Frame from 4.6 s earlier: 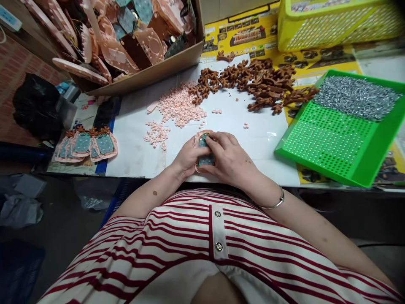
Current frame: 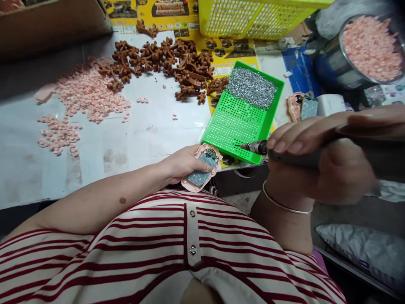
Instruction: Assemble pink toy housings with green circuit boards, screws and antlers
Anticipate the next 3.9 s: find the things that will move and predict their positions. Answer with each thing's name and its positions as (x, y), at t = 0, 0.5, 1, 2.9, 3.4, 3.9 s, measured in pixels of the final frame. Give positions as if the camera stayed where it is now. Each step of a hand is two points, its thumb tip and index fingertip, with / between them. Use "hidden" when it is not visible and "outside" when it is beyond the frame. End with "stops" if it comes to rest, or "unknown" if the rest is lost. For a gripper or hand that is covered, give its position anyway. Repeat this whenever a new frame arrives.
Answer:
pink toy housing with green circuit board: (201, 168) (202, 168) (198, 168) (182, 155) (175, 159) (115, 148)
electric screwdriver: hidden hidden (347, 157) (279, 191) (259, 183) (232, 173)
left hand: (216, 172)/(215, 161) (217, 172)/(215, 160) (213, 172)/(213, 160) (193, 156)/(192, 144) (186, 158)/(186, 145) (120, 144)/(125, 129)

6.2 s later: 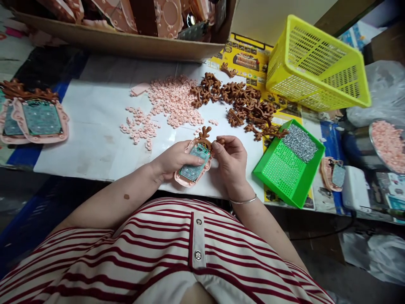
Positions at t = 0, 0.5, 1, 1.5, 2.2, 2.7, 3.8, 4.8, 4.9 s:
pink toy housing with green circuit board: (194, 163) (195, 169) (196, 170) (196, 169) (68, 123) outside (14, 114) stops
brown plastic antlers: (208, 138) (207, 148) (213, 149) (212, 148) (65, 101) hidden (23, 88) stops
pink toy housing: hidden hidden hidden hidden hidden hidden outside (222, 137) (232, 140)
green circuit board with brown back: hidden hidden hidden hidden hidden hidden (180, 65) (219, 183) (229, 195)
left hand: (209, 164)/(209, 154) (208, 174)/(210, 166) (208, 177)/(210, 169) (207, 172)/(210, 164) (70, 122)/(47, 102) (42, 77)/(16, 50) unknown
right hand: (213, 143)/(218, 141) (206, 148)/(210, 144) (214, 144)/(210, 144) (216, 144)/(211, 141) (210, 153)/(209, 148) (208, 152)/(203, 150) (218, 146)/(207, 143) (216, 163)/(199, 163) (214, 175)/(199, 166)

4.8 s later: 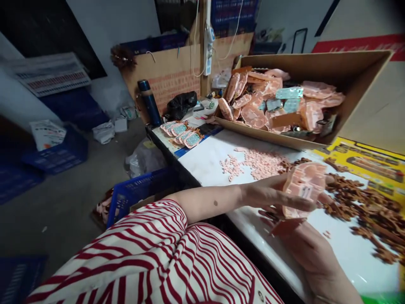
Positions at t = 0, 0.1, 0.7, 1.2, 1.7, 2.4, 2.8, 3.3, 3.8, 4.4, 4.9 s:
pink toy housing: (304, 189) (312, 191) (284, 173) (266, 172) (275, 196) (280, 216) (274, 215) (273, 212) (269, 208) (267, 205) (255, 218)
green circuit board with brown back: (288, 225) (296, 236) (290, 219) (289, 214) (260, 224) (292, 243) (285, 245) (283, 240) (279, 234) (288, 232) (298, 230)
small round black speaker: hidden hidden hidden (305, 216) (287, 207) (308, 215) (287, 208) (292, 206) (287, 202) (275, 192) (266, 203)
left hand: (320, 216)/(337, 189) (320, 225)/(352, 192) (285, 189)/(298, 166) (262, 169)/(281, 168) (278, 186)/(290, 199) (295, 217)/(303, 229) (281, 208)/(291, 228) (275, 201)/(293, 224) (278, 207)/(296, 213) (285, 197)/(283, 198) (278, 211)/(279, 214)
right hand: (291, 219)/(270, 212) (285, 230)/(269, 216) (282, 231)/(269, 212) (293, 218)/(292, 204) (294, 214)/(290, 212) (305, 221)/(302, 219) (292, 220)/(286, 214) (296, 215)/(292, 206) (290, 210)/(287, 200) (280, 222)/(289, 199) (303, 251)/(296, 219)

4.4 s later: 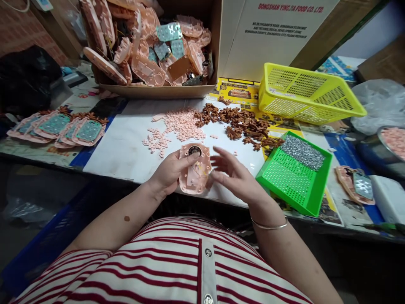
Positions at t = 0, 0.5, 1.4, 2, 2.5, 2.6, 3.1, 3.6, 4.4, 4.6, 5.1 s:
pink toy housing: (195, 168) (192, 185) (197, 189) (200, 189) (202, 188) (202, 189) (202, 188) (201, 190) stops
green circuit board with brown back: (216, 183) (220, 178) (214, 165) (222, 169) (218, 168) (218, 168) (216, 172) stops
small round black speaker: (195, 152) (195, 165) (203, 174) (204, 173) (204, 172) (204, 173) (203, 173) (202, 174) stops
left hand: (203, 154)/(203, 153) (205, 167)/(206, 167) (213, 174)/(207, 179) (208, 179)/(208, 176) (208, 177)/(208, 177) (209, 178)/(207, 178) (208, 182)/(205, 174) (211, 183)/(209, 175) (207, 185)/(210, 176) (208, 186)/(209, 175) (204, 186)/(205, 170)
right hand: (209, 175)/(208, 150) (229, 197)/(216, 168) (219, 168)/(214, 168) (231, 168)/(232, 164) (222, 168)/(224, 166) (222, 170)/(222, 167) (219, 174)/(218, 176) (220, 175)/(217, 176) (220, 177)/(218, 178) (220, 177)/(220, 176) (223, 174)/(222, 173)

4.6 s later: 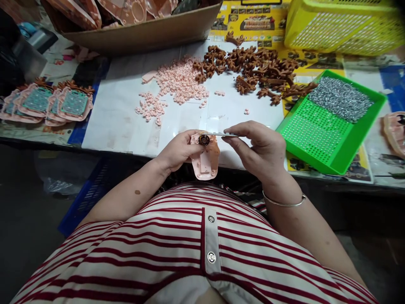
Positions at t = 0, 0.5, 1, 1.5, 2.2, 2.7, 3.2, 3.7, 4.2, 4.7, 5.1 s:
pink toy housing: (204, 157) (205, 158) (206, 156) (206, 156) (205, 159) (205, 156) (205, 156) (205, 157) (203, 156) (215, 150) (219, 151)
green circuit board with brown back: (218, 133) (221, 133) (220, 136) (219, 137) (213, 143) (207, 153) (207, 155) (207, 158) (204, 158) (214, 153) (218, 154)
left hand: (211, 150)/(212, 138) (207, 151)/(208, 134) (212, 142)/(213, 142) (212, 141)/(213, 138) (215, 145)/(216, 141) (214, 145)/(216, 138) (208, 148)/(214, 139) (211, 151)/(214, 142) (212, 152)/(214, 142) (224, 156)/(228, 131) (228, 156)/(231, 133)
right hand: (225, 138)/(224, 138) (228, 135)/(228, 134) (228, 141)/(223, 140) (225, 141)/(222, 141) (221, 149)/(215, 145) (207, 168)/(205, 165) (208, 169)/(205, 166) (206, 174)/(203, 170) (196, 175)/(203, 140) (205, 166)/(217, 136) (207, 168)/(219, 135)

